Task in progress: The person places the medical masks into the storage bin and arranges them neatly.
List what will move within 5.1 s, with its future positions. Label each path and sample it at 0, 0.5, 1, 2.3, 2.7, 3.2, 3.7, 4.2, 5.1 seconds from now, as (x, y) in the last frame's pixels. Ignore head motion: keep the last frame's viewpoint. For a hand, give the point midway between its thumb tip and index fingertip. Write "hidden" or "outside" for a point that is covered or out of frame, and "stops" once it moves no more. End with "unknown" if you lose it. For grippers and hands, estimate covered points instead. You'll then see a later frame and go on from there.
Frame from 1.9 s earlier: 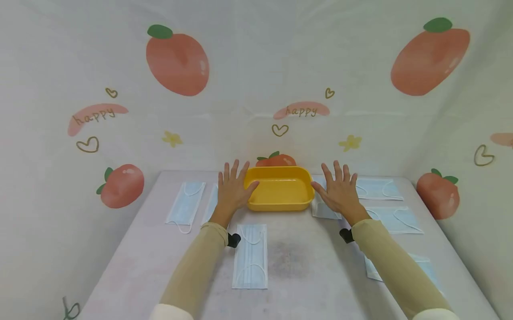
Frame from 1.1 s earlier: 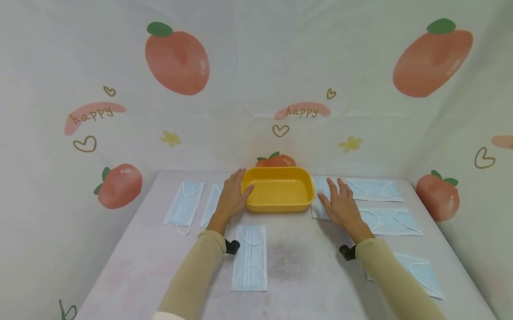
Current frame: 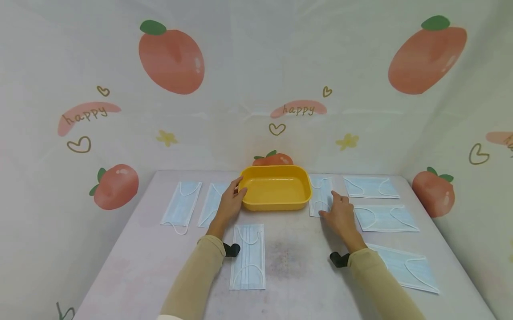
light blue medical mask: (321, 196) (321, 196) (320, 196) (331, 194) (339, 190) (345, 183) (338, 173) (323, 169) (290, 172)
right hand: (326, 203) (327, 204) (326, 208) (344, 200) (354, 195) (363, 186) (358, 173) (345, 163) (309, 164)

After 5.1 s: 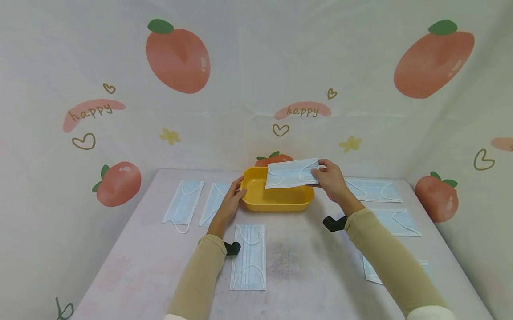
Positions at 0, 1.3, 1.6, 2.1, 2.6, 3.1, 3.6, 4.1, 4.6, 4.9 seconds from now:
light blue medical mask: (293, 173) (271, 183) (268, 186) (269, 188) (271, 192) stops
right hand: (312, 165) (285, 174) (282, 176) (283, 173) (278, 176) (279, 179) (292, 178) (308, 180) (324, 181) (331, 183)

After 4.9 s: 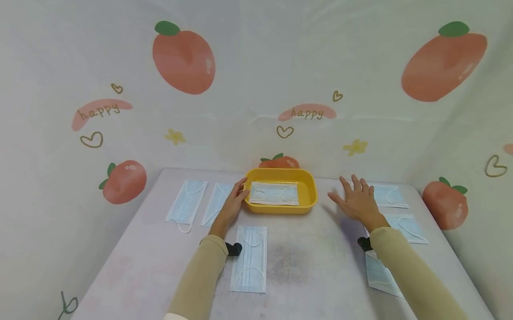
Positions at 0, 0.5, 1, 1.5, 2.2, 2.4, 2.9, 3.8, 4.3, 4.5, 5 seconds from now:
light blue medical mask: (385, 195) (385, 195) (385, 195) (385, 195) (385, 195) (385, 195) (376, 193) (374, 193) (369, 192) (369, 191) (367, 186)
right hand: (335, 186) (350, 191) (369, 194) (386, 197) (393, 200) (394, 200) (396, 200) (398, 201) (396, 197) (396, 195) (392, 190)

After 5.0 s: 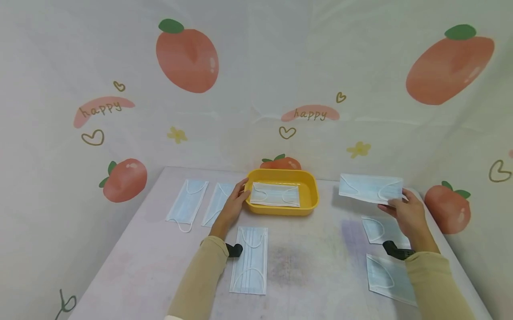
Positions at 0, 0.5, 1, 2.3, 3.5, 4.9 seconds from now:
light blue medical mask: (370, 188) (364, 180) (348, 176) (300, 179) (276, 183) (272, 192)
right hand: (394, 192) (386, 183) (368, 179) (320, 180) (291, 183) (282, 188)

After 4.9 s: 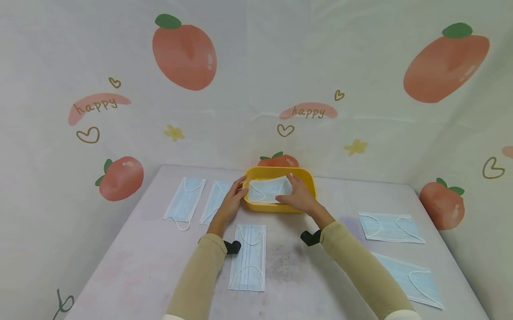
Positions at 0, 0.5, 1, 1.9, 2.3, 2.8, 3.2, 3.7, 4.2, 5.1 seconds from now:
right hand: (280, 185) (274, 191) (280, 198) (314, 204) (329, 207) (352, 209) (369, 213) (388, 219) (397, 225) (402, 226)

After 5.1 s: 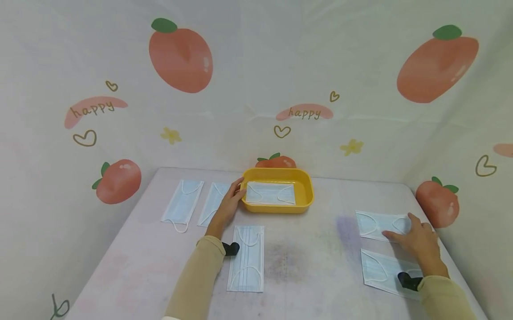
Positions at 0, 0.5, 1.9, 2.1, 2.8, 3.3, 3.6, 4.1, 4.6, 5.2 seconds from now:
light blue medical mask: (386, 226) (382, 225) (367, 200) (362, 198) (338, 190) (323, 183) (311, 180) (294, 179) (281, 181) (272, 184)
right hand: (399, 226) (410, 221) (391, 196) (384, 193) (361, 185) (346, 179) (334, 176) (317, 175) (302, 178) (291, 179)

